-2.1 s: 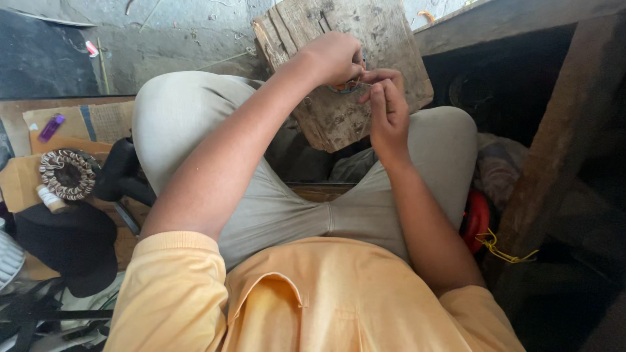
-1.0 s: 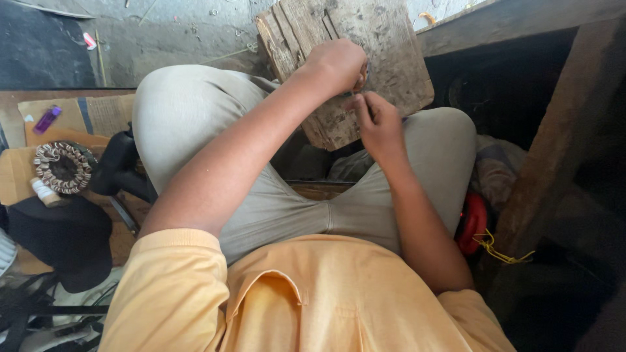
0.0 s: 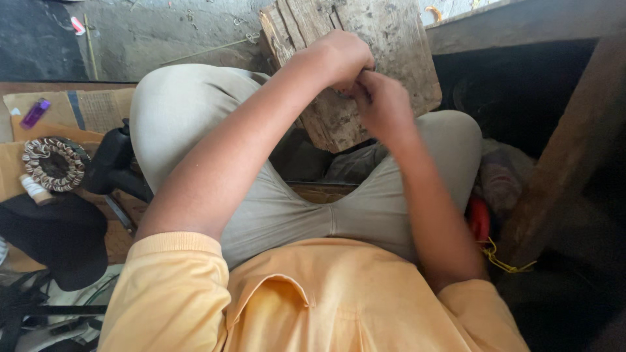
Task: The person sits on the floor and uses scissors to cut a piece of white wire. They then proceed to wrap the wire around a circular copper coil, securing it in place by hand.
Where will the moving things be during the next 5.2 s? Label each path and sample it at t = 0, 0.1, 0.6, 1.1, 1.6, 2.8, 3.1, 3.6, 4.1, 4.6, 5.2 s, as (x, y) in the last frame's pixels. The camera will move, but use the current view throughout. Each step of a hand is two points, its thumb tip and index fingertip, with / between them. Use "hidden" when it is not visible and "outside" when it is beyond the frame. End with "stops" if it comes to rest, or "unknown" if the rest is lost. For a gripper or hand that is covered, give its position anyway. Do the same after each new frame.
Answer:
circular copper coil: (347, 87) (347, 87) (359, 89) (365, 85) (361, 65) (359, 69) (361, 68) (362, 69) (367, 82) stops
white wire: hidden hidden hidden hidden (372, 71) (376, 87) (371, 79) (388, 72) (378, 116) (372, 108) (365, 111)
left hand: (346, 90)/(356, 76) (348, 91)/(356, 78) (356, 88)/(356, 76) (352, 82)/(352, 79) (356, 81)/(358, 76) (351, 76)/(352, 72) (349, 78)/(353, 72) (354, 87)/(361, 84) (356, 100)/(365, 101) (361, 103)/(373, 99) (355, 104)/(378, 94)
right hand: (357, 85)/(357, 85) (360, 83)/(358, 83) (369, 80)/(370, 69) (364, 84)/(365, 71) (362, 79)/(373, 70) (380, 69)/(390, 66) (366, 77)/(376, 71) (407, 82)/(410, 95) (365, 120)/(389, 94) (370, 114)/(374, 117) (363, 121)/(364, 118)

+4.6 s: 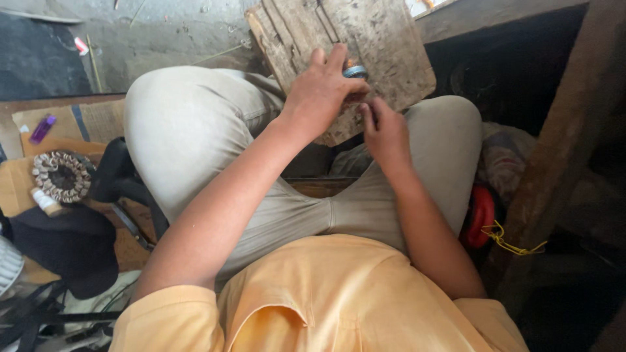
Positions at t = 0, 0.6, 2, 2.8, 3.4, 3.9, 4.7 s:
circular copper coil: (354, 75) (355, 78) (347, 75) (344, 79) (340, 77) (341, 74) (336, 68)
white wire: (364, 102) (356, 105) (378, 93) (368, 107) (364, 100) (362, 94) (406, 73)
left hand: (351, 97)/(363, 93) (345, 99)/(368, 87) (347, 63)/(362, 50) (343, 46)/(347, 43) (344, 57)/(344, 48) (347, 66)/(336, 35) (344, 39)/(341, 35)
right hand: (362, 108)/(367, 110) (354, 116)/(356, 112) (396, 87)/(382, 102) outside/(361, 26) outside/(363, 5) outside/(371, 6) (483, 141)/(452, 155)

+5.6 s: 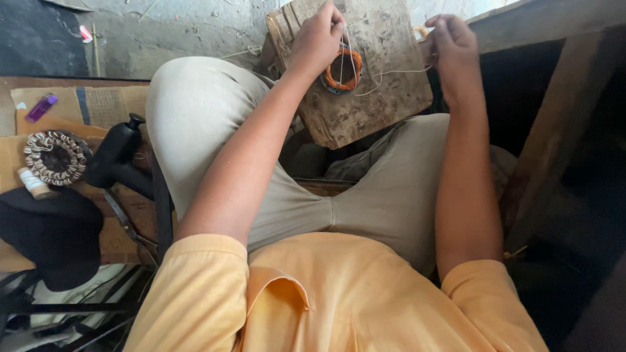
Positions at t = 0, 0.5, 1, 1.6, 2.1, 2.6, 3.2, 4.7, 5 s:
circular copper coil: (342, 70) (342, 70) (342, 70) (340, 71) (340, 72) (344, 67) (343, 53) stops
white wire: (377, 80) (375, 26) (382, 31) (382, 36) (379, 34) (386, 39) (385, 42) (383, 44) (381, 46)
left hand: (342, 21)/(338, 22) outside/(319, 13) (321, 6)/outside (339, 71)/(331, 68) (346, 71)/(345, 64) (352, 54)/(350, 47) (343, 31)/(339, 24) stops
right hand: (437, 21)/(426, 26) (412, 76)/(406, 77) (384, 94)/(379, 91) (405, 66)/(406, 62) (384, 95)/(374, 99) (374, 92)/(373, 92) (374, 94)/(376, 95) (358, 107)/(359, 103) (366, 85)/(368, 83)

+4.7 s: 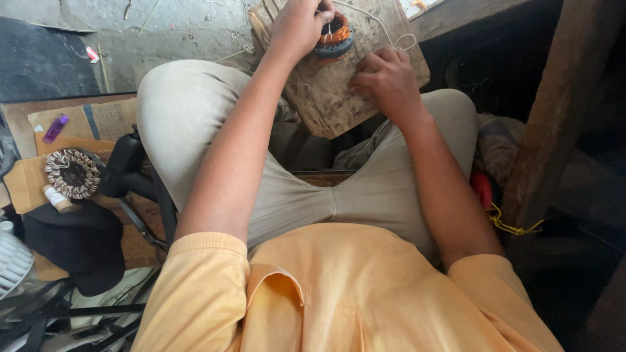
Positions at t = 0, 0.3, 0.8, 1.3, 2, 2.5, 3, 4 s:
circular copper coil: (333, 37) (331, 38) (334, 40) (334, 39) (335, 54) stops
white wire: (375, 20) (371, 22) (376, 26) (376, 28) (377, 31) (378, 29) (377, 28) (341, 9)
left hand: (332, 15)/(327, 9) (331, 14)/(326, 8) (333, 16)/(328, 12) (335, 17)/(331, 13) (328, 38)/(322, 33) (319, 49)/(315, 37) (316, 47)/(314, 39) (321, 49)/(313, 35)
right hand: (355, 90)/(355, 86) (359, 66)/(361, 64) (347, 60)/(349, 68) (346, 58)/(347, 68) (350, 74)/(359, 64) (347, 80)/(360, 68) (343, 80)/(342, 43) outside

